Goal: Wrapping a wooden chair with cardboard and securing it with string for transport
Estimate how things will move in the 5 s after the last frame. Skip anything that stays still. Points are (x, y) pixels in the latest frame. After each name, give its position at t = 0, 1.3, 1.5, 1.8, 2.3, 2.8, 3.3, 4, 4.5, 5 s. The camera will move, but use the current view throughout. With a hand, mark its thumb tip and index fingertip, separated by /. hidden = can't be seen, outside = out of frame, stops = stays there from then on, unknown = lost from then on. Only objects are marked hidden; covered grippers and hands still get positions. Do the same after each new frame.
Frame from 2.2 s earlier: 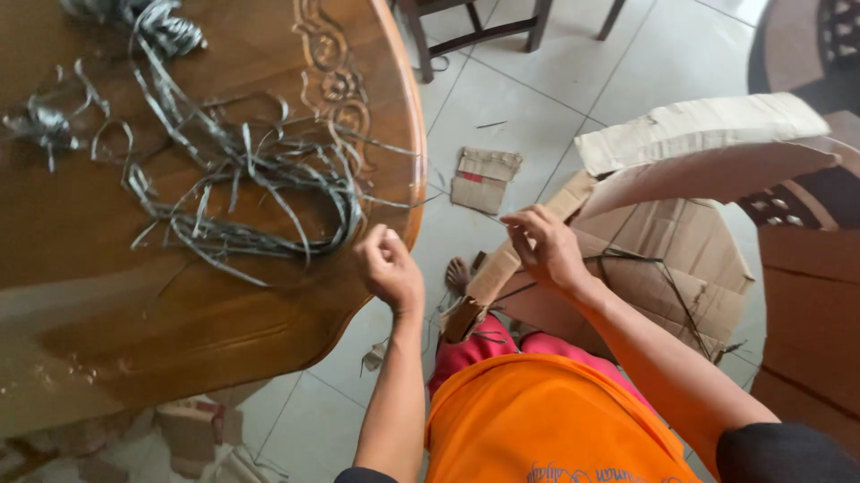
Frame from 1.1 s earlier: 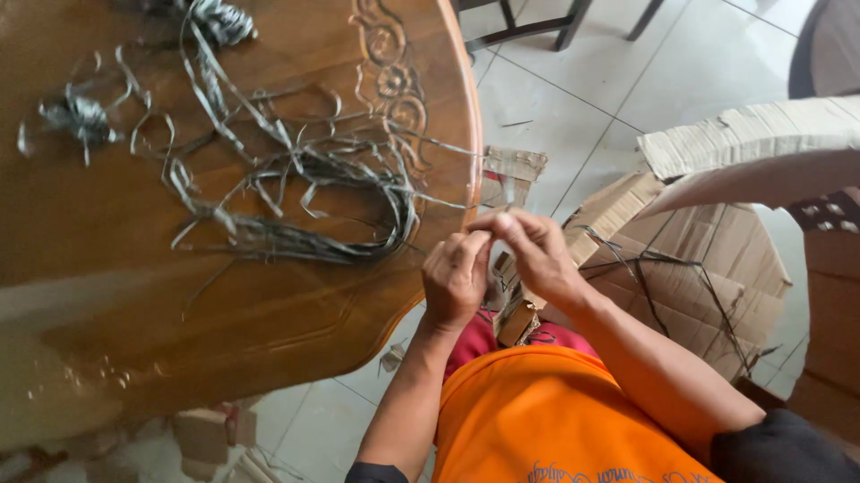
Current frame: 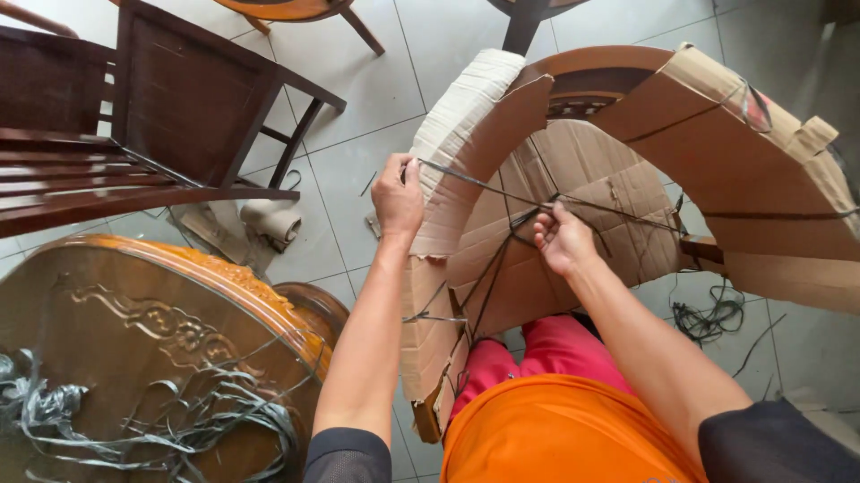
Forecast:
dark plastic string length: (517, 197) (468, 184) (474, 188) (477, 204) (467, 209) (444, 193) (429, 166) (423, 131) (430, 130) (438, 135)
left hand: (413, 161)/(414, 160) (415, 163)/(419, 172) (420, 171)/(423, 179) (408, 162)/(416, 177) (418, 138)/(420, 146) (400, 113)/(409, 132) (427, 107)/(428, 128) (403, 103)/(420, 119) (416, 109)/(425, 107) (444, 148)/(444, 144)
right hand: (556, 205)/(545, 209) (477, 209)/(483, 202) (470, 208)/(475, 200) (462, 197)/(467, 189) (465, 181)/(473, 174) (454, 158)/(464, 154) (429, 165)/(442, 136) (436, 135)/(428, 126) (430, 132)/(437, 153) (426, 132)/(432, 155)

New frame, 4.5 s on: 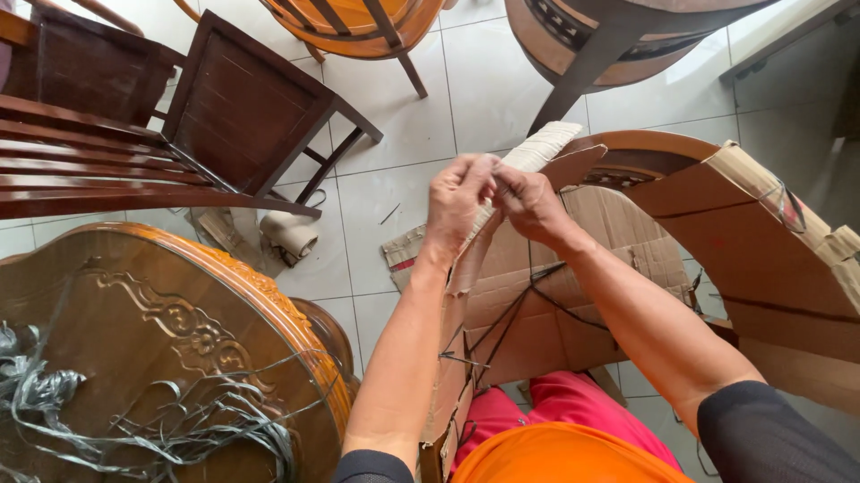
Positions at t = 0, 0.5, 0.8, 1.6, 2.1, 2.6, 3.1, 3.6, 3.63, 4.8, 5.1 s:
dark plastic string length: (492, 180) (495, 184) (494, 183) (502, 187) (507, 194) (480, 181) (489, 187) (497, 199) (494, 191) (485, 190) (484, 197)
left hand: (486, 160)/(492, 159) (494, 197)/(496, 193) (503, 201)/(492, 195) (505, 194)/(504, 191) (491, 183)/(494, 191) (495, 181)/(496, 176) (493, 203)/(496, 208) (491, 191)/(495, 197) (491, 191)/(493, 196) (489, 195)/(493, 205) (482, 205)/(473, 187)
right hand: (490, 181)/(493, 202) (489, 181)/(491, 203) (486, 178)/(487, 198) (498, 174)/(494, 193) (519, 164)/(506, 169) (486, 180)/(484, 201) (484, 195)/(488, 213) (516, 171)/(503, 177) (523, 169)/(508, 175) (498, 198)/(493, 191) (501, 204)/(505, 209)

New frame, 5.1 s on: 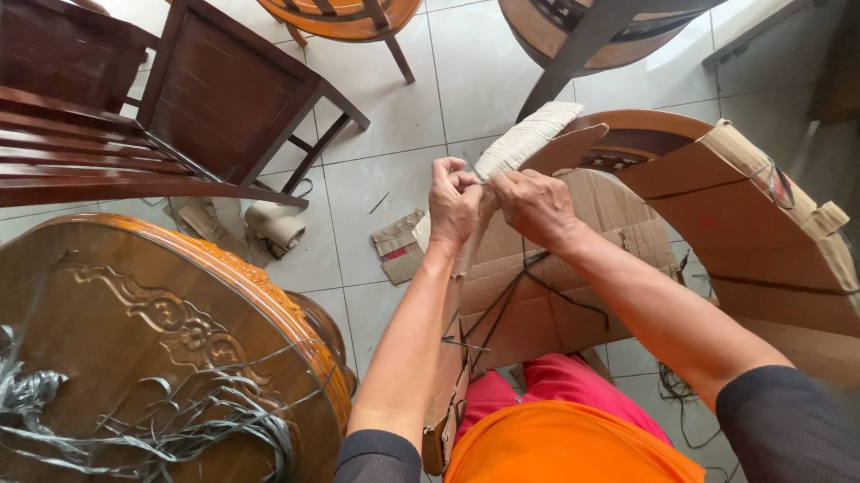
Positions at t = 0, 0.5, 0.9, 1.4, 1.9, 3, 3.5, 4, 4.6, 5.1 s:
dark plastic string length: (481, 180) (488, 182) (486, 190) (493, 181) (500, 186) (487, 172) (484, 170) (487, 175) stops
left hand: (478, 188)/(469, 170) (495, 190)/(494, 190) (466, 180)/(459, 196) (463, 154)/(468, 173) (498, 177)/(500, 166) (488, 169)/(489, 167) (484, 166)/(487, 169) (481, 180)/(468, 150) (483, 182)/(487, 177) (474, 180)/(477, 178)
right hand: (498, 187)/(502, 191) (488, 181)/(481, 185) (508, 189)/(512, 192) (514, 189)/(503, 188) (519, 184)/(512, 187) (494, 181)/(496, 175) (488, 178)/(492, 174) (489, 171)/(491, 170) (490, 173)/(488, 179) (501, 177)/(505, 182)

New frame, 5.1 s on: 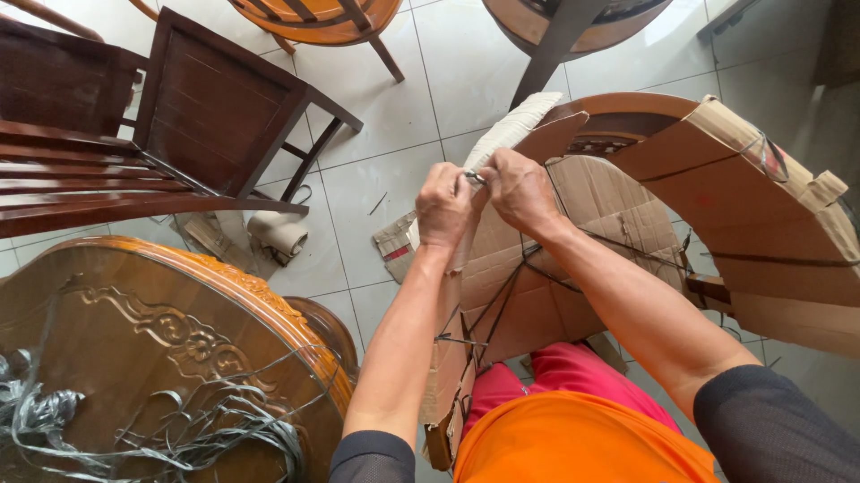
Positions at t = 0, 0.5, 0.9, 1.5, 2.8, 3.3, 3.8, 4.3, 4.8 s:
folded brown cardboard piece: hidden hidden hidden hidden (589, 372) (582, 361) (587, 386) (624, 459) (638, 411)
left hand: (460, 176)/(463, 173) (474, 214)/(450, 186) (465, 227)/(442, 199) (450, 322)/(393, 300) (421, 364)/(392, 369) (483, 359)/(481, 359) (493, 360)/(490, 362) (435, 378)/(400, 369) (507, 343)/(494, 323)
right hand: (486, 171)/(491, 175) (526, 240)/(525, 234) (575, 301)/(573, 298) (599, 326)/(595, 323) (602, 446)/(601, 439) (562, 337)/(562, 331) (603, 385)/(604, 388) (685, 474)/(681, 462) (730, 451)/(727, 443)

